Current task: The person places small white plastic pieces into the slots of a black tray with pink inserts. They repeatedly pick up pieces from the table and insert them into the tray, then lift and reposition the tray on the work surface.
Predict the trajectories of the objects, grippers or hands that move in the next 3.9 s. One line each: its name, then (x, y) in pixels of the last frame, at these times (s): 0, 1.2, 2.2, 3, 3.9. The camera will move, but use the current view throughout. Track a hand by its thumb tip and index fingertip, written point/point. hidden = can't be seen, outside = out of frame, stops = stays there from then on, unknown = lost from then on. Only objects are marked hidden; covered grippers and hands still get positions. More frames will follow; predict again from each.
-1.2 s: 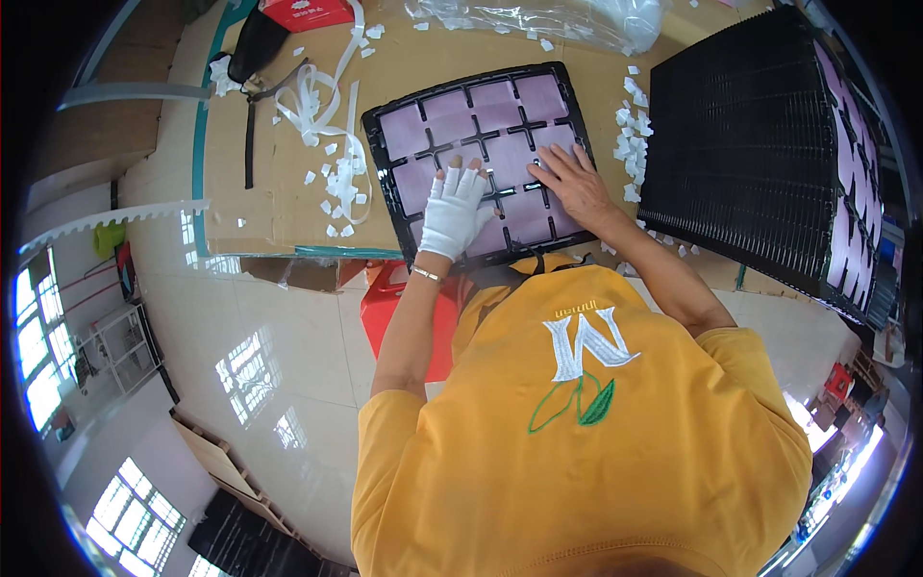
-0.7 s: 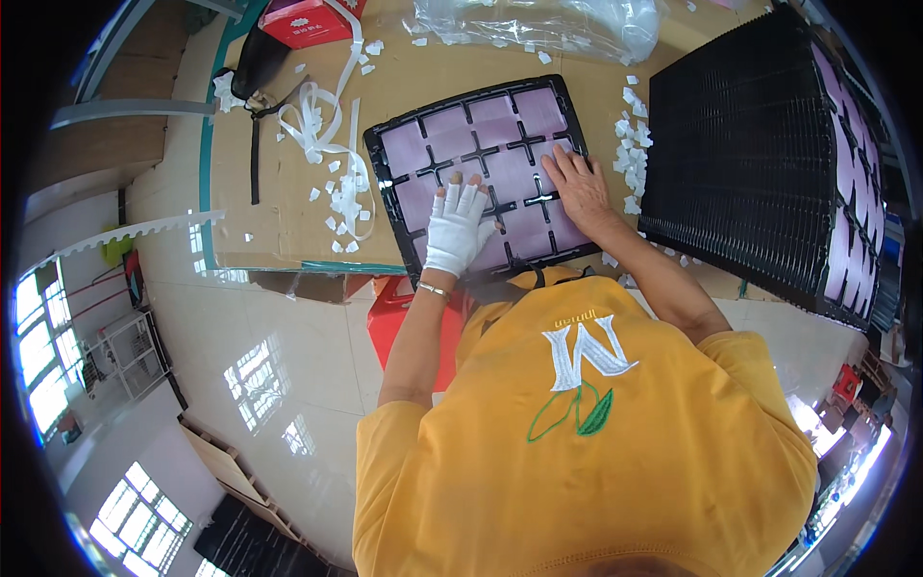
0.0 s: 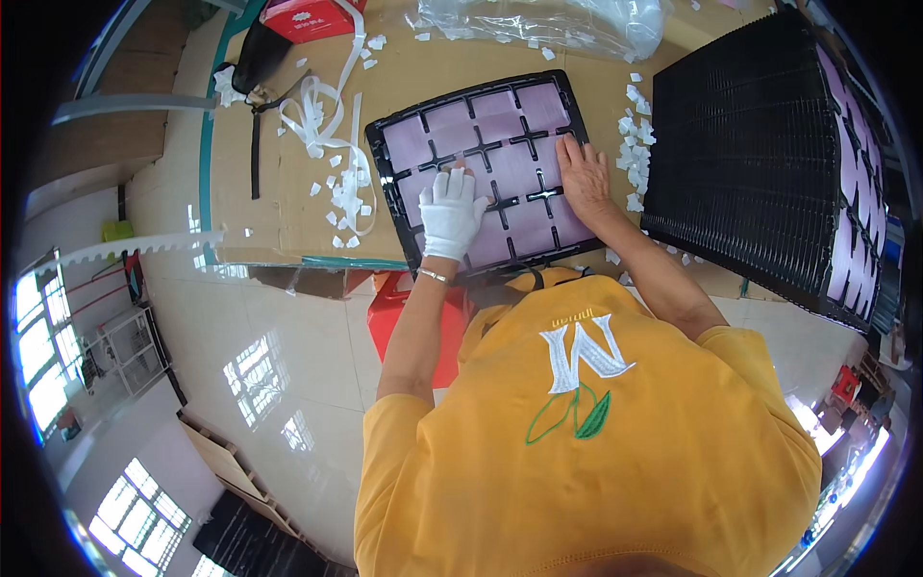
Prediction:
left hand: (488, 200)/(469, 172) (580, 200)/(571, 157) (397, 233)/(385, 238) (440, 234)/(426, 222) (553, 173)/(552, 167)
right hand: (566, 164)/(562, 140) (600, 168)/(599, 161) (600, 179)/(605, 168) (585, 162)/(593, 159) (563, 147)/(571, 148)

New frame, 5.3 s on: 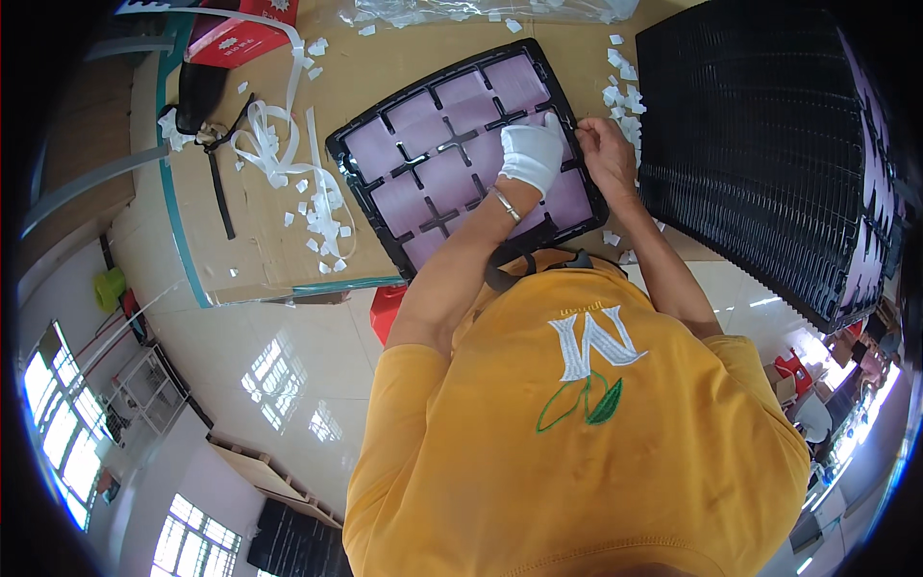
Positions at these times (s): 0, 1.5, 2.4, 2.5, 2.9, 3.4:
black tray with pink inserts: (464, 159) (466, 166) (468, 166) (469, 168) (473, 164) (493, 237)
left hand: (543, 143)/(543, 120) (453, 214)/(420, 189) (407, 225)/(387, 215) (392, 254)/(376, 248) (403, 273)/(398, 263) (405, 374)/(396, 356)
right hand: (580, 131)/(583, 125) (552, 149)/(534, 127) (568, 150)/(560, 118) (596, 160)/(597, 128) (597, 166)/(606, 136) (634, 226)/(632, 204)

